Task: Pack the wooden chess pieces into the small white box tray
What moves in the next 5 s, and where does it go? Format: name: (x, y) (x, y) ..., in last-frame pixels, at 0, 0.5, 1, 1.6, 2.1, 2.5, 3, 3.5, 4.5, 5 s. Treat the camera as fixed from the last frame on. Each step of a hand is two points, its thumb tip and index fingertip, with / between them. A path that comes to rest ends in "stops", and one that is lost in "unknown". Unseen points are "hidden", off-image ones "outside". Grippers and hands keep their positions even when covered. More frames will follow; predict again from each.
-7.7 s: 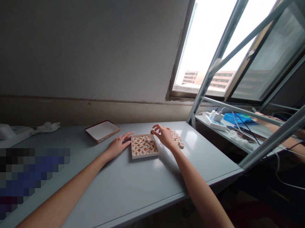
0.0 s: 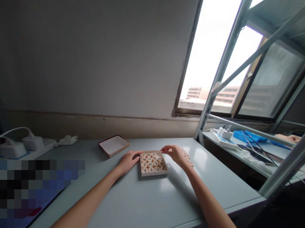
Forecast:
round wooden chess piece: (160, 160) (160, 160) (161, 160) (170, 154) (169, 152) hidden hidden hidden hidden hidden
round wooden chess piece: (161, 164) (161, 164) (161, 164) (161, 164) (161, 164) (161, 164) (162, 166) (172, 158) hidden hidden
round wooden chess piece: (163, 168) (163, 168) (163, 168) (163, 168) (163, 168) (163, 168) (163, 168) (163, 168) (164, 167) (174, 167)
right hand: (162, 152)/(160, 153) (160, 159)/(160, 158) (160, 159)/(159, 158) (168, 153)/(169, 153) (169, 154)/(171, 154) (164, 157)/(163, 157) (161, 165)/(162, 163) (171, 157)/(171, 155) (164, 168)/(165, 165) (173, 163)/(174, 162)

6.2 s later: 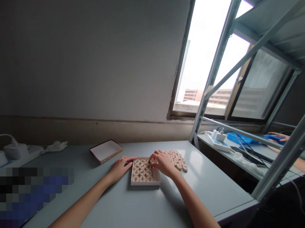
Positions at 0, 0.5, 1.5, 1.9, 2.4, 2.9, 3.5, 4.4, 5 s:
round wooden chess piece: (151, 161) (153, 155) hidden hidden hidden hidden hidden hidden hidden
round wooden chess piece: (148, 167) (148, 167) (147, 164) (161, 156) hidden hidden hidden hidden hidden
round wooden chess piece: (149, 173) (149, 173) (149, 173) (149, 173) (148, 170) (161, 160) hidden hidden hidden
round wooden chess piece: (149, 179) (149, 179) (149, 179) (149, 179) (149, 179) (149, 179) (149, 179) (150, 175) (164, 167)
right hand: (150, 165)/(150, 161) (152, 158)/(152, 154) (148, 167)/(145, 165) (160, 158)/(158, 157) (151, 172)/(146, 169) (161, 164)/(159, 161) (156, 165)/(153, 162) (152, 178)/(147, 175) (167, 169)/(162, 166)

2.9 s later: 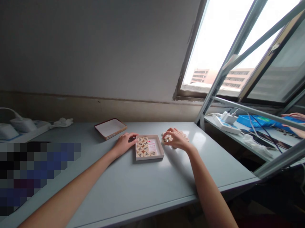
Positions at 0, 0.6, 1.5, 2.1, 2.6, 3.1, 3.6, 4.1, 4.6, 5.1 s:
round wooden chess piece: (153, 153) (153, 153) (153, 151) (168, 145) (169, 145) hidden hidden hidden hidden hidden
round wooden chess piece: (145, 140) (145, 140) (145, 140) (145, 140) (145, 140) (145, 140) (145, 140) (148, 142) (164, 136) hidden
right hand: (165, 142)/(163, 139) (160, 143)/(157, 140) (156, 154)/(151, 151) (171, 146)/(166, 144) (166, 140)/(164, 139) (163, 136)/(159, 132) (168, 136)/(163, 135) (149, 142)/(147, 139) (166, 135)/(162, 136) (149, 148)/(147, 146)

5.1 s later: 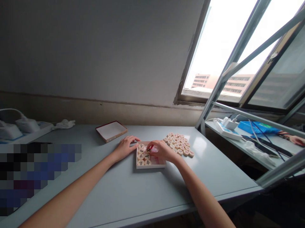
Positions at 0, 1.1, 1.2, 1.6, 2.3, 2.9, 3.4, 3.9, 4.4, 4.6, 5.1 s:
white box tray: (151, 155) (151, 155) (151, 155) (151, 155) (151, 155) (151, 155) (144, 161) (141, 155) stops
round wooden chess piece: (147, 156) (145, 156) (152, 151) (166, 143) hidden hidden hidden hidden hidden hidden hidden
round wooden chess piece: (147, 162) (147, 162) (147, 162) (147, 162) (145, 162) (167, 151) hidden hidden hidden hidden hidden
round wooden chess piece: (142, 147) (142, 147) (142, 147) (142, 147) (142, 147) (142, 147) (134, 150) (146, 136) hidden hidden hidden
round wooden chess piece: (141, 152) (141, 152) (141, 152) (141, 152) (141, 152) (141, 152) (141, 152) (141, 152) (141, 152) (141, 152) (143, 143)
left hand: (138, 144)/(140, 142) (137, 143)/(140, 142) (138, 143)/(140, 142) (137, 143)/(140, 142) (137, 144)/(140, 142) (137, 144)/(140, 143) (135, 143)/(136, 145) stops
right hand: (149, 152)/(147, 150) (150, 158)/(147, 152) (153, 153)/(152, 148) (166, 146)/(164, 144) (151, 163)/(144, 161) (167, 152)/(165, 150) (142, 150)/(137, 147) (147, 140)/(145, 137) (155, 141)/(152, 138) (141, 153)/(135, 148) (143, 148)/(140, 145)

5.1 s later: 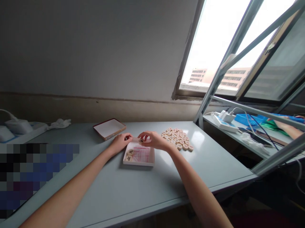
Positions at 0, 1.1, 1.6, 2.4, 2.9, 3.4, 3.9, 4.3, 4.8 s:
white box tray: (140, 154) (141, 151) (141, 150) (142, 148) (140, 150) (140, 147) (139, 146) stops
folded red-lined chessboard sheet: (141, 155) (141, 155) (141, 155) (141, 155) (141, 155) (141, 155) (141, 155) (141, 147) (162, 157)
round wooden chess piece: (130, 153) (132, 151) (145, 140) (161, 141) (162, 143) hidden hidden hidden hidden
round wooden chess piece: (128, 158) (128, 158) (128, 158) (128, 158) (129, 156) (156, 135) hidden hidden hidden
left hand: (133, 138)/(134, 140) (134, 138)/(133, 139) (134, 138)/(133, 140) (134, 137)/(133, 139) (133, 137)/(133, 139) (131, 136)/(131, 138) (130, 135)/(129, 135) (129, 135)/(129, 135) (125, 129)/(127, 129)
right hand: (143, 144)/(139, 141) (132, 157)/(129, 152) (145, 143)/(141, 141) (165, 143)/(160, 144) (132, 158)/(127, 155) (156, 137)/(153, 135) (146, 141)/(142, 134) (144, 147)/(139, 144) (162, 150)/(159, 148)

